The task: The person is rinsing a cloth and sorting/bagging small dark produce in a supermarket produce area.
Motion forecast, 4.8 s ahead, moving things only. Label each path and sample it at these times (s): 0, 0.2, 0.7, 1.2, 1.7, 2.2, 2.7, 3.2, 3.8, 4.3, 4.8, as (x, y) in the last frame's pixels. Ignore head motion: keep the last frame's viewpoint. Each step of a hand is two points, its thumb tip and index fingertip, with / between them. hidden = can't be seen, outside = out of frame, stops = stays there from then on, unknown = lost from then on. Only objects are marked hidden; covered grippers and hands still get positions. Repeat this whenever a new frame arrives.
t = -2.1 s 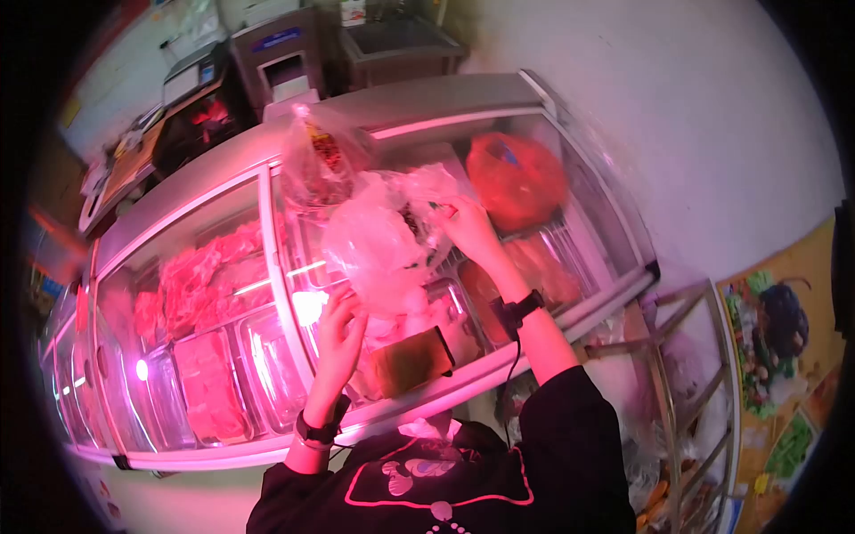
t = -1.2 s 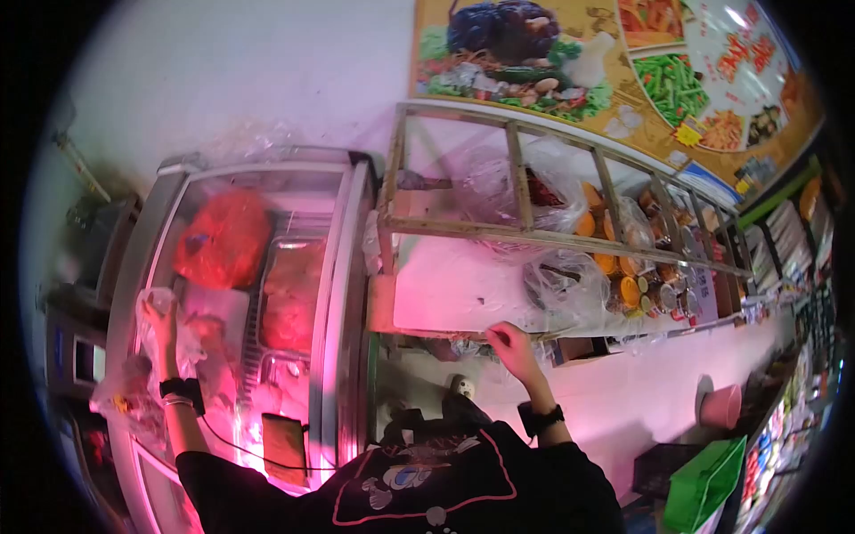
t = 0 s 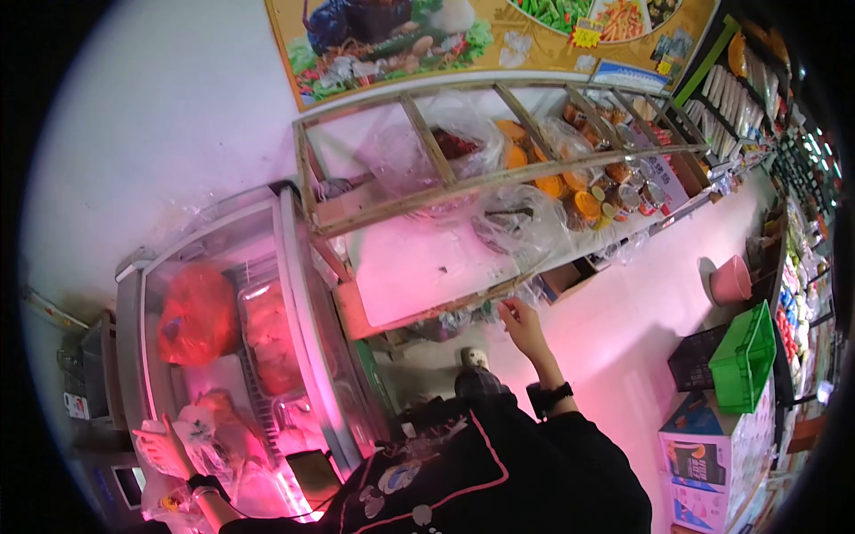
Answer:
crumpled translucent white plastic bag: (198, 441) (202, 443) (195, 458) stops
small clear bag of dark produce: (521, 224) (521, 224) (525, 225) (523, 222) (516, 222) (514, 224) (528, 220) (549, 245) (428, 335) outside outside
left hand: (159, 414)/(133, 423) (166, 406)/(130, 411) (435, 337)/(406, 309) (521, 258)/(513, 234) (520, 223)/(506, 202) (516, 221)/(504, 203) (526, 226)/(516, 203) (517, 280)/(502, 251) (454, 397)/(379, 393) (335, 531)/outside outside
right hand: (499, 304)/(500, 303) (510, 292)/(511, 290) (537, 257)/(563, 233) (531, 221)/(549, 192) (511, 205)/(518, 179) (510, 206)/(509, 196) (530, 206)/(529, 198) (559, 240)/(552, 226) (428, 322)/(402, 309) outside/(231, 533) outside/(216, 533)

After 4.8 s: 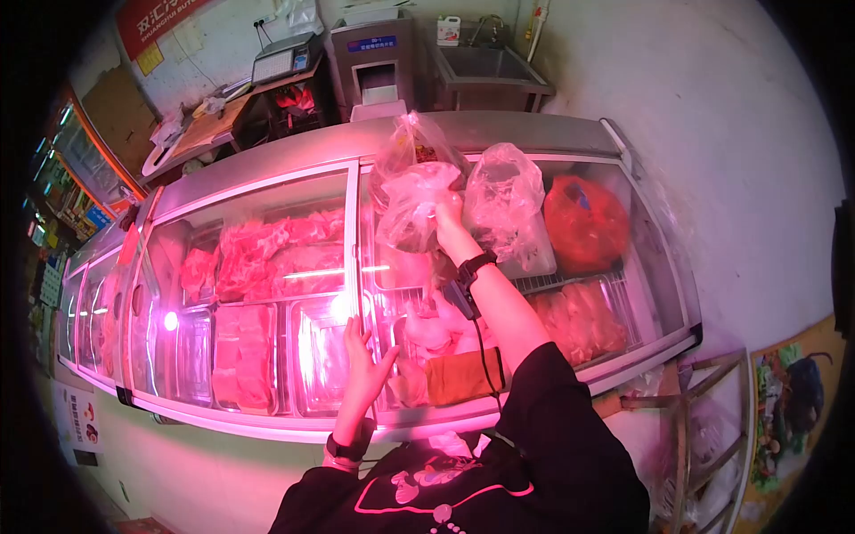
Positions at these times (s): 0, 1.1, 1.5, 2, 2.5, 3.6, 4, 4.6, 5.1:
small clear bag of dark produce: (417, 208) (468, 204) stops
folded olive-brown cloth: (465, 375) (468, 353) (545, 365) (653, 434) (670, 470) (665, 473) (660, 477) (658, 477) (654, 499)
large clear bag of dried red chilies: (695, 447) (695, 447) (695, 447) (695, 447) (696, 452) (700, 455) (695, 457) (702, 462) (699, 464)
left hand: (396, 346)/(355, 313) (445, 354)/(444, 322) (525, 366)/(526, 351) (636, 431)/(640, 418) (655, 467)/(658, 458) (651, 471)/(655, 460) (646, 475)/(650, 464) (645, 477)/(651, 464) (653, 499)/(663, 493)
right hand: (426, 193)/(431, 185) (517, 353)/(522, 344) (556, 379)/(562, 367) (670, 515)/(678, 512) (709, 492)/(721, 493) (726, 471)/(732, 472) (693, 455)/(707, 448) (685, 456)/(697, 448) (642, 505)/(660, 487)

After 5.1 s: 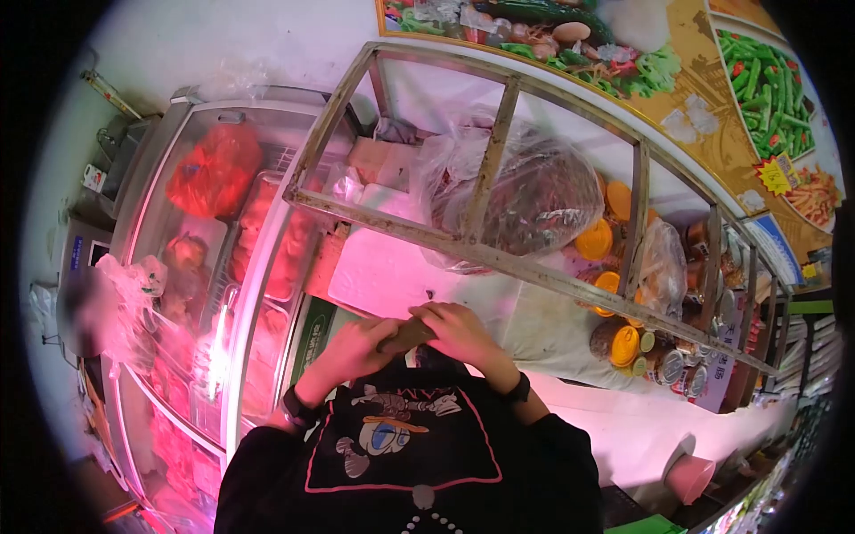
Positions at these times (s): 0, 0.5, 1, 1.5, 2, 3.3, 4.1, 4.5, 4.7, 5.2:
folded olive-brown cloth: (407, 335) (480, 339) (494, 362) (487, 357) (489, 357) (507, 346) (512, 349) (516, 341) (518, 334) (508, 316)
large clear bag of dried red chilies: (508, 191) (508, 191) (496, 183) (495, 183) (489, 179) (494, 179) (485, 170) (498, 186) (494, 180) (494, 180)
left hand: (391, 345)/(387, 330) (416, 210)/(392, 178) (459, 178)/(466, 144) (446, 155)/(444, 149) (432, 137)/(438, 127) (428, 141)/(432, 130) (431, 115)/(435, 110) (448, 136)/(442, 136) (432, 132)/(434, 126) (405, 261)/(413, 250)
right hand: (427, 340)/(411, 308) (499, 354)/(498, 344) (508, 378)/(512, 365) (499, 374)/(505, 359) (501, 374)/(507, 360) (518, 362)/(526, 349) (524, 367)/(531, 355) (523, 359)/(533, 347) (526, 354)/(534, 341) (526, 337)/(530, 321)

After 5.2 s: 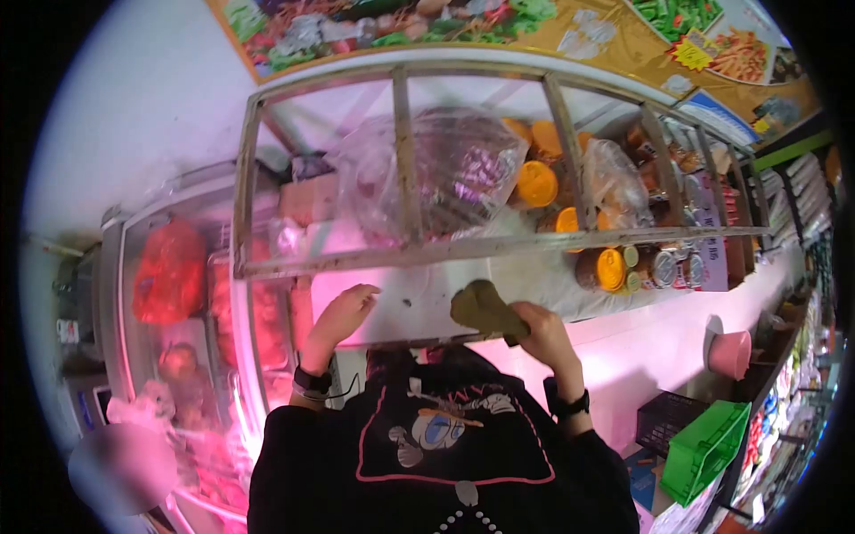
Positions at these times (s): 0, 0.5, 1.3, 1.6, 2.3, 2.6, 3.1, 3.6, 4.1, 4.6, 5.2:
folded olive-brown cloth: (488, 312) (424, 344) (402, 364) (379, 354) (396, 357) (389, 363) (388, 362) (278, 350) (215, 197) (218, 186) (226, 124)
left hand: (373, 299)/(376, 286) (393, 350)/(383, 325) (383, 361)/(380, 341) (371, 343)/(368, 325) (415, 385)/(397, 336) (393, 383)/(389, 341) (383, 367)/(377, 323) (255, 355)/(255, 338) (204, 202)/(207, 180) (212, 201)/(212, 177) (215, 132)/(220, 118)
right hand: (513, 324)/(510, 309) (461, 350)/(452, 327) (434, 355)/(429, 328) (410, 383)/(402, 336) (413, 358)/(403, 337) (403, 369)/(399, 349) (389, 369)/(392, 351) (310, 356)/(276, 332) (225, 191)/(211, 183) (231, 184)/(220, 179) (241, 120)/(231, 115)

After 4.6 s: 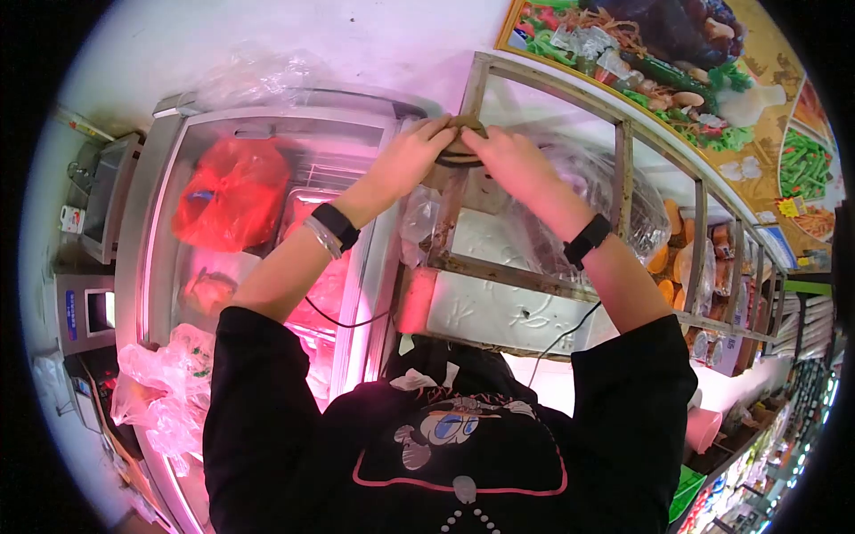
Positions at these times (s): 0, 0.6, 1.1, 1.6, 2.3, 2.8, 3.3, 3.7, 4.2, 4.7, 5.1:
folded olive-brown cloth: (460, 142) (474, 69) (473, 68) (474, 91) (480, 79) (482, 70) (477, 71) (476, 80) (473, 91) stops
left hand: (436, 153)/(453, 125) (457, 69)/(468, 56) (458, 60)/(474, 46) (450, 81)/(462, 71) (456, 73)/(466, 65) (461, 66)/(474, 52) (452, 65)/(466, 55) (454, 73)/(468, 62) (454, 84)/(468, 73) (460, 83)/(468, 78) (449, 89)/(466, 79)
right hand: (488, 152)/(472, 136) (495, 77)/(483, 63) (491, 69)/(487, 59) (492, 93)/(486, 81) (495, 86)/(489, 72) (496, 71)/(491, 57) (492, 72)/(490, 69) (491, 79)/(489, 76) (486, 94)/(486, 88) (491, 92)/(485, 78) (488, 93)/(487, 88)

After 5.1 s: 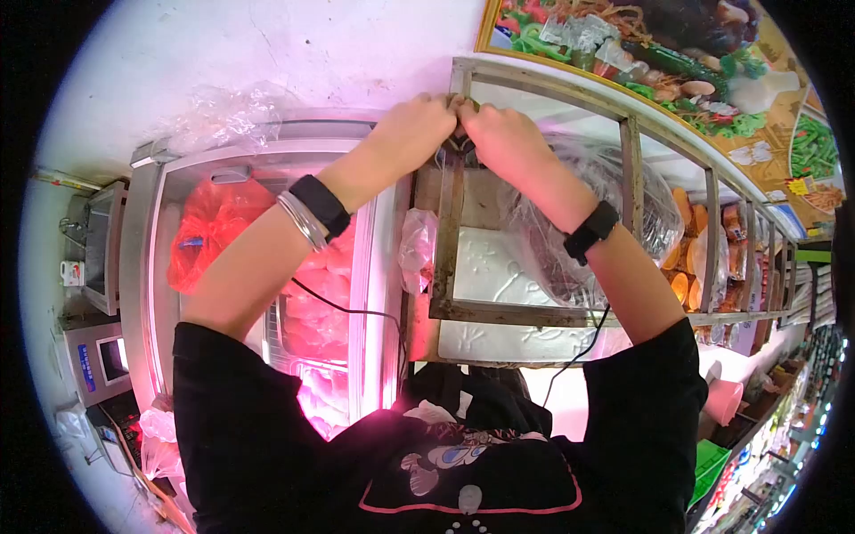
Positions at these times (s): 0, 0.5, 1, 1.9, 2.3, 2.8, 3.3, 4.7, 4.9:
folded olive-brown cloth: (458, 125) (461, 118) (462, 110) (463, 109) (462, 94) (462, 89) (455, 188) (490, 379) (511, 371)
left hand: (430, 118)/(448, 103) (434, 116)/(444, 108) (445, 109)/(448, 106) (432, 109)/(446, 95) (434, 93)/(444, 85) (441, 89)/(445, 86) (433, 183)/(447, 157) (469, 367)/(457, 335) (480, 351)/(470, 323)
right hand: (477, 118)/(474, 112) (478, 117)/(473, 109) (477, 108)/(473, 100) (483, 116)/(464, 87) (481, 103)/(468, 76) (480, 101)/(468, 76) (477, 191)/(469, 170) (508, 378)/(502, 328) (527, 380)/(526, 325)

